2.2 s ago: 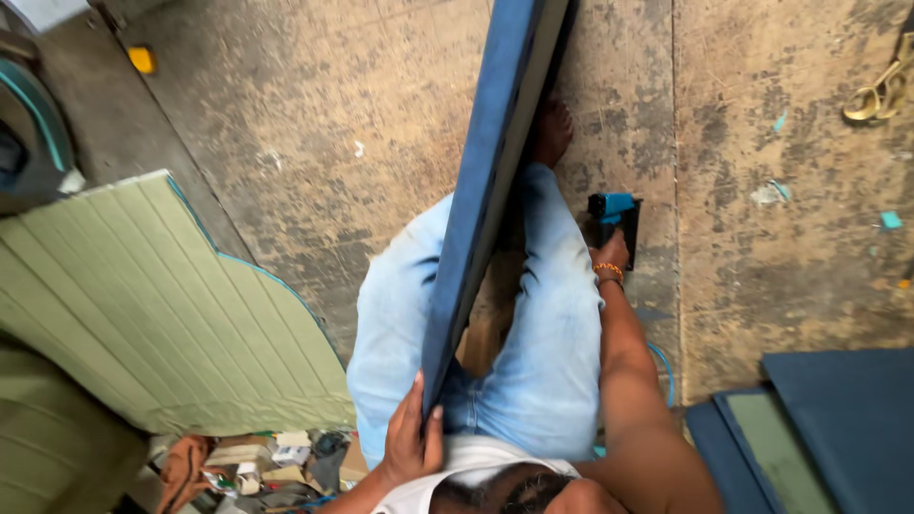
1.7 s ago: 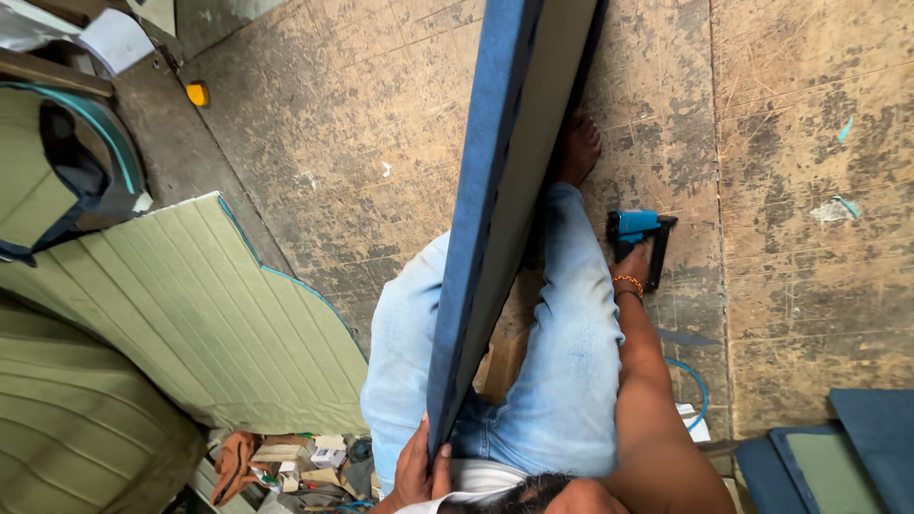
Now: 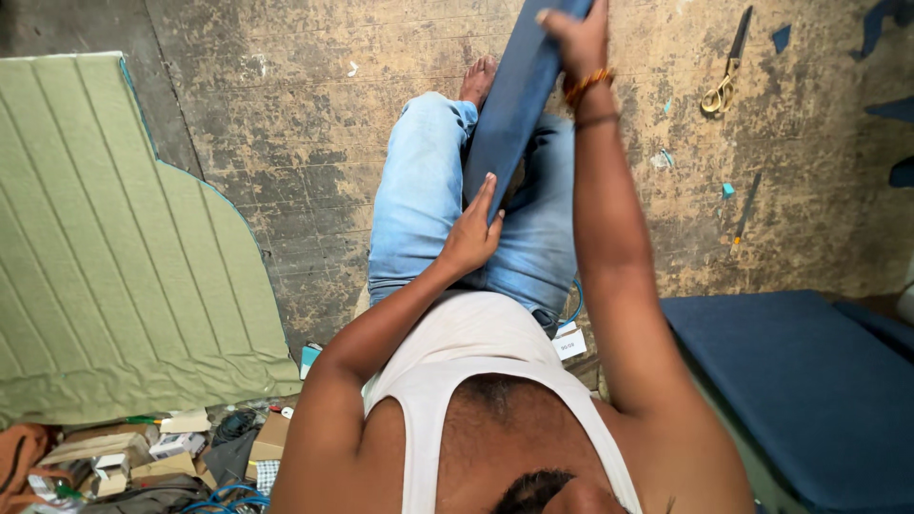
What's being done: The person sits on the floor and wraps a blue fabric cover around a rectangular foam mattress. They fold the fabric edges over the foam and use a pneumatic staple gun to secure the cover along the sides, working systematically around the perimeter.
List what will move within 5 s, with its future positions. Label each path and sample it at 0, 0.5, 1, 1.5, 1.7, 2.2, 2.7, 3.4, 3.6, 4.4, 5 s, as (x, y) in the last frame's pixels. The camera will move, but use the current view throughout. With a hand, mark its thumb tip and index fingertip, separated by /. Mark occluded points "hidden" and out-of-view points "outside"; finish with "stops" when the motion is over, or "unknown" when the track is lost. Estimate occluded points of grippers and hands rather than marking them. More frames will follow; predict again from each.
blue fabric-covered foam panel: (514, 100) (520, 110) (522, 75) (520, 45) (476, 7) outside outside (509, 20) (466, 62) (397, 59) (379, 105)
left hand: (499, 213)/(489, 175) (504, 242)/(488, 174) (551, 36)/outside outside outside outside (175, 89)/(140, 33) (288, 98)/(260, 67) (261, 149)/(240, 127) (228, 203)/(209, 179) (270, 252)/(251, 215)
right hand: (534, 0)/outside (561, 105)/(559, 86) (525, 128)/(519, 125) (502, 146)/(496, 148) (547, 80)/(549, 97) outside unknown

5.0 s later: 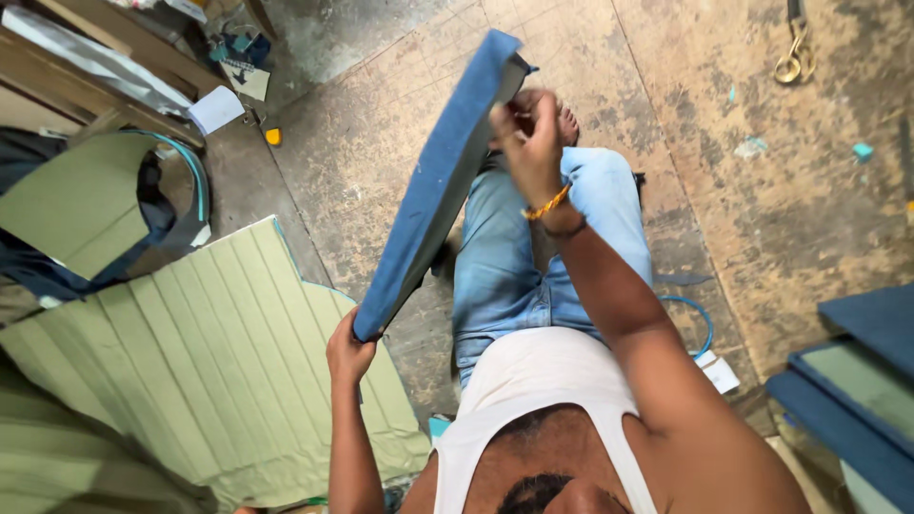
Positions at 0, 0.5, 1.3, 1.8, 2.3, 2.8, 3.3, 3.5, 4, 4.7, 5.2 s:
blue fabric-covered foam panel: (436, 193) (466, 193) (483, 173) (432, 202) (424, 229) (429, 226) (425, 218) (428, 217) (426, 216) (420, 213) (416, 225)
left hand: (378, 331)/(360, 305) (433, 291)/(405, 246) (501, 82)/(500, 72) (501, 96)/(495, 68) (491, 114)/(502, 82) (505, 130)/(515, 98) (489, 99)/(492, 75) (488, 101)/(493, 79) (489, 101)/(494, 77) (496, 125)/(504, 81) (501, 123)/(497, 91)
right hand: (495, 111)/(509, 99) (552, 64)/(570, 53) unknown

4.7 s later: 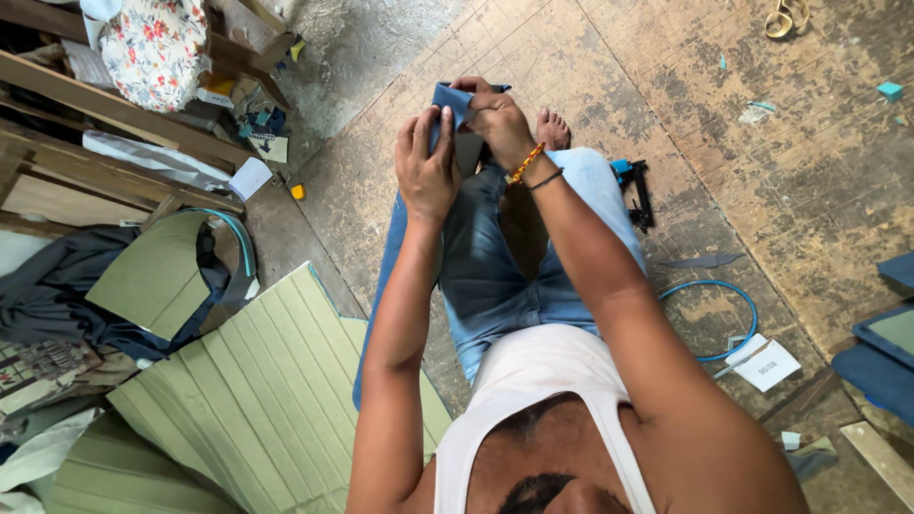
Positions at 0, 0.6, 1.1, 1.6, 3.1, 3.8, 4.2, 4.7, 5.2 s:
blue fabric-covered foam panel: (398, 240) (399, 251) (406, 251) (407, 259) (420, 174) (387, 175) (418, 119) (429, 142) (407, 162)
blue pneumatic staple gun with hose: (634, 191) (634, 191) (634, 191) (634, 191) (634, 191) (625, 187) (623, 176) (551, 128) (488, 113)
left hand: (450, 148)/(446, 108) (457, 145)/(446, 118) (450, 129)/(432, 96) (452, 139)/(441, 97) (387, 93)/(384, 100) (292, 153)/(280, 177) (358, 105)/(349, 113) (441, 74)/(426, 74) (434, 99)/(427, 72)
right hand: (462, 110)/(451, 105) (418, 107)/(459, 89) (460, 80)/(475, 75) (465, 80)/(472, 97) (433, 111)/(433, 115) (600, 197)/(624, 185) (605, 186)/(621, 179) (541, 143)/(549, 120) (494, 119)/(484, 94)

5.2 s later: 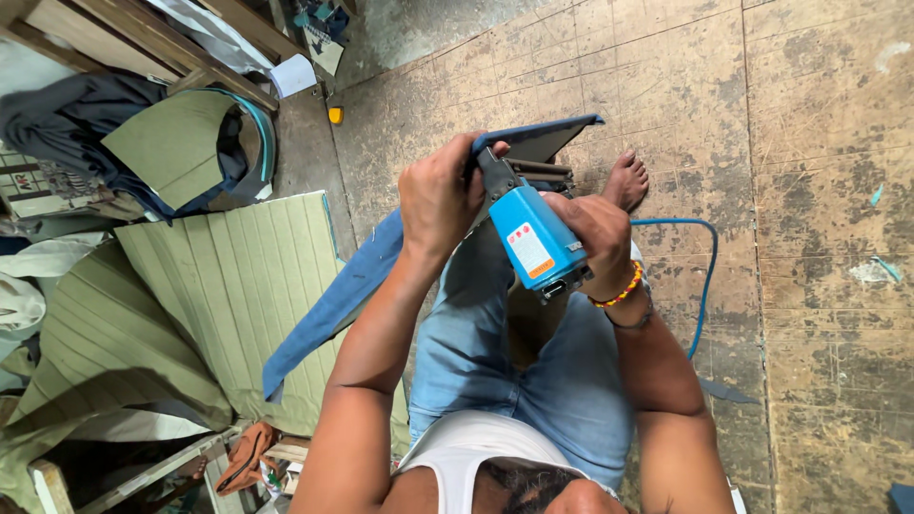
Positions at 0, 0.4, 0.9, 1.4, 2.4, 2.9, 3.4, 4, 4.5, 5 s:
blue fabric-covered foam panel: (414, 236) (408, 240) (423, 243) (426, 232) (448, 190) (457, 188) (399, 246) (473, 264) (464, 271) (464, 259)
blue pneumatic staple gun with hose: (534, 228) (533, 225) (533, 198) (703, 227) (669, 282) (666, 276) (660, 291) stops
left hand: (481, 165)/(484, 131) (475, 169)/(433, 83) (469, 134)/(407, 65) (447, 108)/(434, 104) (387, 169)/(379, 160) (394, 169)/(385, 170) (468, 152)/(446, 145) (573, 116)/(556, 103) (512, 187)/(540, 140) (505, 147)/(544, 114)
right hand: (544, 222)/(544, 190) (538, 228)/(546, 187) (538, 211)/(556, 167) (683, 245)/(716, 220) (627, 273)/(654, 267) (630, 262)/(654, 269) (562, 186)/(561, 181) (567, 141)/(545, 157) (550, 169)/(535, 168) (538, 173)/(529, 174)

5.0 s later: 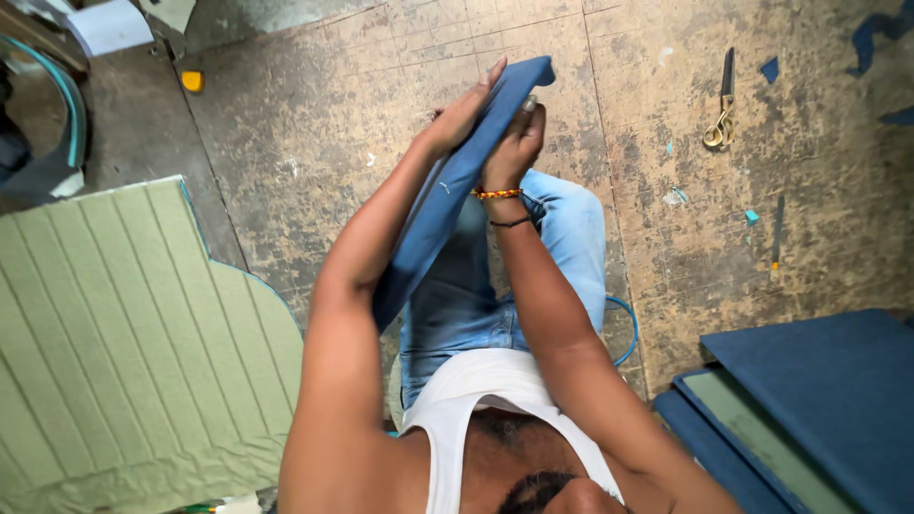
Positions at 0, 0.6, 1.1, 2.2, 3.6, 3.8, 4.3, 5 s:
blue fabric-covered foam panel: (450, 193) (413, 209) (419, 141) (471, 94) (444, 112) (439, 105) (456, 135) (485, 143)
blue pneumatic staple gun with hose: (581, 220) (581, 220) (581, 220) (600, 135) (534, 13) outside (589, 51) (615, 34)
left hand: (503, 73)/(521, 51) (457, 122)/(480, 61) (354, 140)/(384, 81) (467, 11)/outside outside outside outside outside
right hand: (530, 97)/(511, 105) (468, 93)/(453, 94) (597, 157)/(595, 171) (577, 167)/(585, 157) (504, 70)/(511, 46) (543, 43)/(570, 11) (532, 52)/(516, 74) (587, 17)/(529, 60)

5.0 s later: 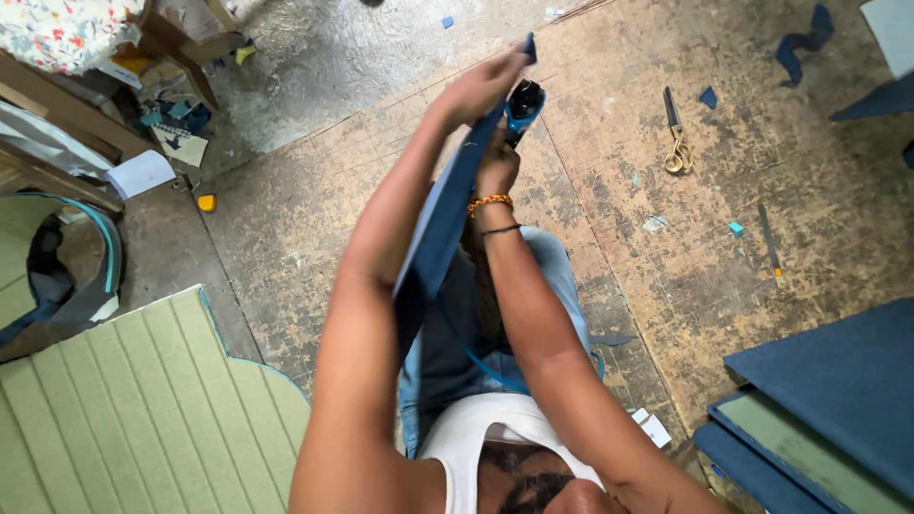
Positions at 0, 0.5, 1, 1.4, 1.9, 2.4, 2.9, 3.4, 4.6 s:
blue fabric-covered foam panel: (450, 207) (462, 222) (452, 225) (430, 220) (390, 230) (390, 218) (382, 228) (377, 230) (422, 229)
blue pneumatic staple gun with hose: (521, 111) (551, 116) (543, 126) (516, 111) (464, 96) (476, 123) (473, 110) (471, 117) (499, 151)
left hand: (527, 57)/(515, 37) (504, 120)/(519, 105) (486, 135)/(489, 127) (485, 128)/(490, 93) (404, 116)/(413, 62) (384, 104)/(389, 44) (385, 104)/(385, 54) (386, 115)/(388, 55) (506, 107)/(493, 55)
right hand: (506, 101)/(474, 139) (534, 116)/(502, 143) (521, 120)/(490, 152) (491, 115)/(465, 140) (420, 113)/(422, 117) (463, 160)/(486, 127) (456, 136)/(462, 136) (455, 155)/(457, 156) (466, 131)/(449, 160)

